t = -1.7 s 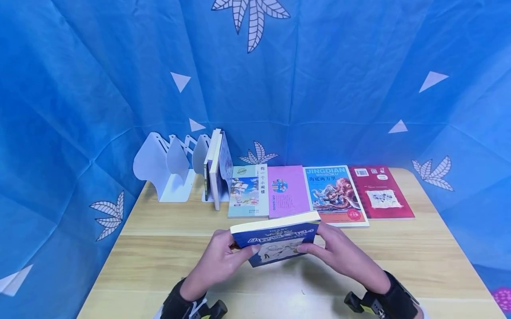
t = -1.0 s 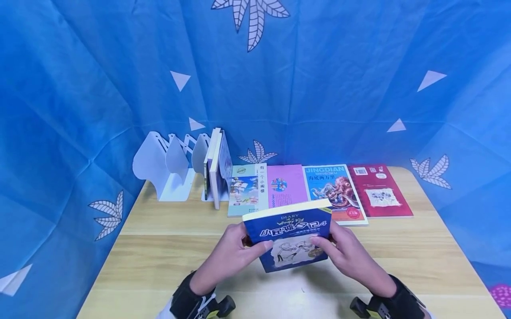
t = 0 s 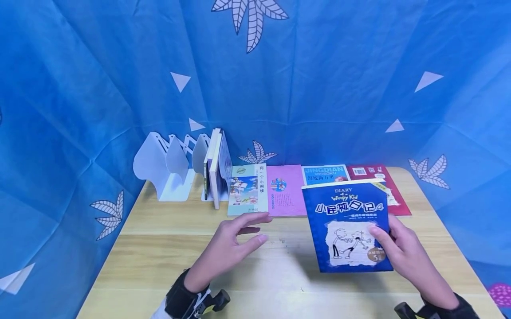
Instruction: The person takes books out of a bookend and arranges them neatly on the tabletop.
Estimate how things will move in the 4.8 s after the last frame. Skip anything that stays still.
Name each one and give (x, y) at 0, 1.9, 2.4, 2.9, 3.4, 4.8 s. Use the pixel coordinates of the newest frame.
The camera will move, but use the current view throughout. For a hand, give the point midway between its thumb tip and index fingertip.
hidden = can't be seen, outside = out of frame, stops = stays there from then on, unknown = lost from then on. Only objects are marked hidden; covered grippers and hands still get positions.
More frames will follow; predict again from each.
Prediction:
blue Diary of a Wimpy Kid book: (350, 227) (410, 250) (412, 255) (409, 259) stops
left hand: (263, 225) (196, 190) (192, 191) (186, 185) (185, 173) (203, 167)
right hand: (364, 221) (427, 240) (428, 249) unknown

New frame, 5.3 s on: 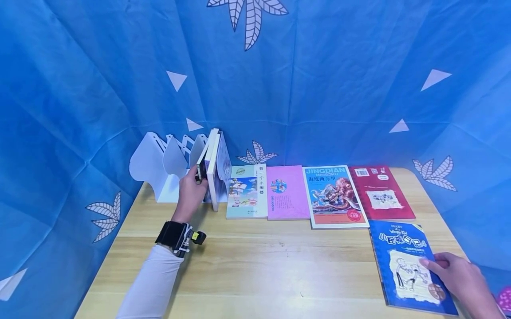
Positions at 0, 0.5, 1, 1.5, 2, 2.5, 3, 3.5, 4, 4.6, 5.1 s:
dark red-brown Sherlock Holmes book: (202, 170) (201, 169) (200, 168) (198, 168) (190, 177) (183, 190) (180, 201) (192, 209) (227, 218) (255, 229) (271, 237)
left hand: (197, 171) (198, 172) (195, 172) (187, 177) (178, 187) (167, 200) (164, 210) (173, 219) (207, 226) (233, 233) (249, 239)
right hand: (427, 265) (427, 265) (428, 264) (429, 260) (425, 255) (416, 248) (404, 238) (387, 234) (370, 232) (339, 234) (314, 245)

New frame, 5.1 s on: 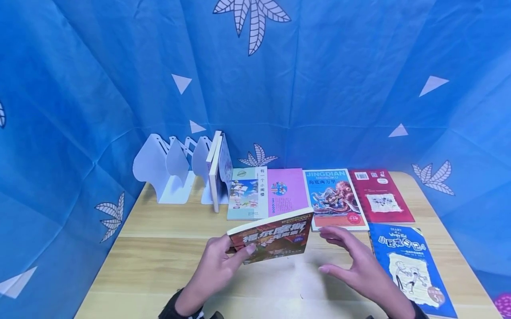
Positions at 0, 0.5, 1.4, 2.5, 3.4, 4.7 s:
dark red-brown Sherlock Holmes book: (272, 237) (284, 248) (290, 255) (303, 257) (322, 264) (339, 274)
left hand: (250, 239) (259, 253) (267, 256) (265, 248) (253, 236) (249, 234)
right hand: (314, 246) (301, 253) (300, 258) (314, 252) (329, 254) (347, 264)

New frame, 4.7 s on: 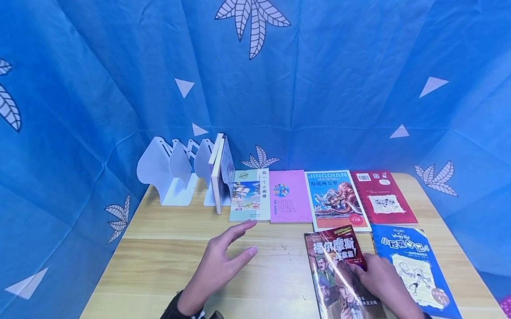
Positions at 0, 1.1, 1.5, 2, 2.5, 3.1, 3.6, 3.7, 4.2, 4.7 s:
left hand: (251, 235) (248, 232) (231, 220) (201, 191) (197, 172) (203, 167) (207, 168) (207, 169) stops
right hand: (350, 265) (352, 268) (336, 258) (311, 259) (308, 264) (309, 266) (310, 265) (311, 265) (316, 262) (317, 263)

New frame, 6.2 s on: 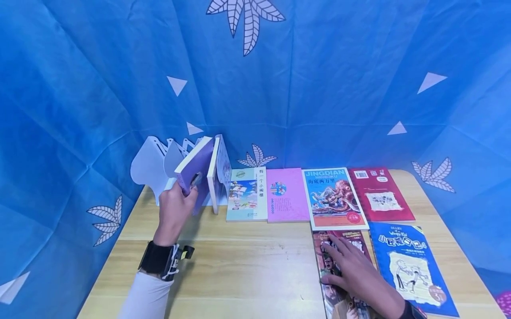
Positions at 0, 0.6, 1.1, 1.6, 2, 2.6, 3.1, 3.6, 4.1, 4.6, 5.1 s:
purple book: (196, 176) (182, 191) (194, 201) (228, 216) (246, 225) (259, 228) (271, 225) (280, 234) (286, 251) (288, 259) (290, 263)
left hand: (185, 189) (170, 200) (182, 210) (214, 220) (232, 223) (242, 221) (231, 210) (218, 202) (214, 203) (214, 203) (211, 205)
right hand: (315, 261) (309, 255) (295, 245) (283, 226) (274, 217) (278, 221) (289, 221) (294, 230) (298, 246) (305, 255) (306, 263)

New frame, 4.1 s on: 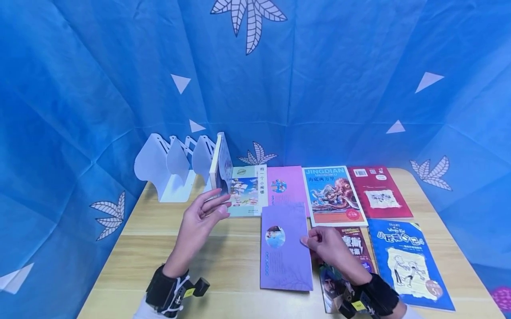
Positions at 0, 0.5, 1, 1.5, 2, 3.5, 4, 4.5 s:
purple book: (286, 246) (288, 254) (290, 258) stops
white book with red cover illustration: (219, 170) (219, 170) (219, 170) (219, 170) (219, 170) (219, 165) (212, 164) (207, 169)
left hand: (217, 198) (216, 198) (213, 200) (203, 195) (202, 182) (206, 177) (199, 175) (187, 179)
right hand: (298, 242) (305, 251) (306, 258) (300, 246) (270, 258) (274, 259) (274, 254) (275, 247)

